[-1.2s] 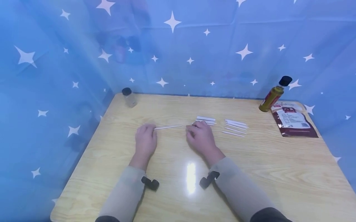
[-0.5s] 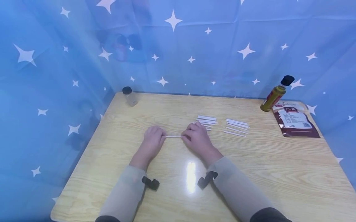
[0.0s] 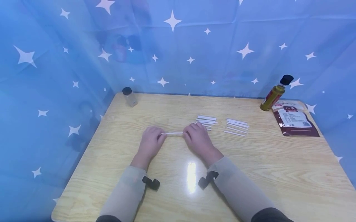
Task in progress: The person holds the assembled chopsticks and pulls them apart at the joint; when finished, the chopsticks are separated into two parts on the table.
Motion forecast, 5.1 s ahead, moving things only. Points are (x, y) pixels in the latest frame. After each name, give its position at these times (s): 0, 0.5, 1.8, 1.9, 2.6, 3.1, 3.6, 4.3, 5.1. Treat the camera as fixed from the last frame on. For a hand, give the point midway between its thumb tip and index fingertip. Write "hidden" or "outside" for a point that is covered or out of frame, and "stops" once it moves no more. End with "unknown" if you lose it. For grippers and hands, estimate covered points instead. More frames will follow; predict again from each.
white chopstick half: (167, 133) (168, 134) (184, 134) (188, 134) (201, 132) (211, 132) (219, 134) (221, 136) (221, 138)
white chopstick half: (182, 133) (183, 134) (200, 134) (202, 134) (217, 134) (226, 134) (234, 137) (237, 140) (239, 140)
left hand: (170, 134) (171, 135) (187, 135) (190, 135) (204, 133) (213, 132) (222, 134) (222, 137) (220, 138)
right hand: (188, 134) (188, 135) (205, 135) (208, 135) (223, 135) (233, 136) (242, 139) (245, 141) (247, 141)

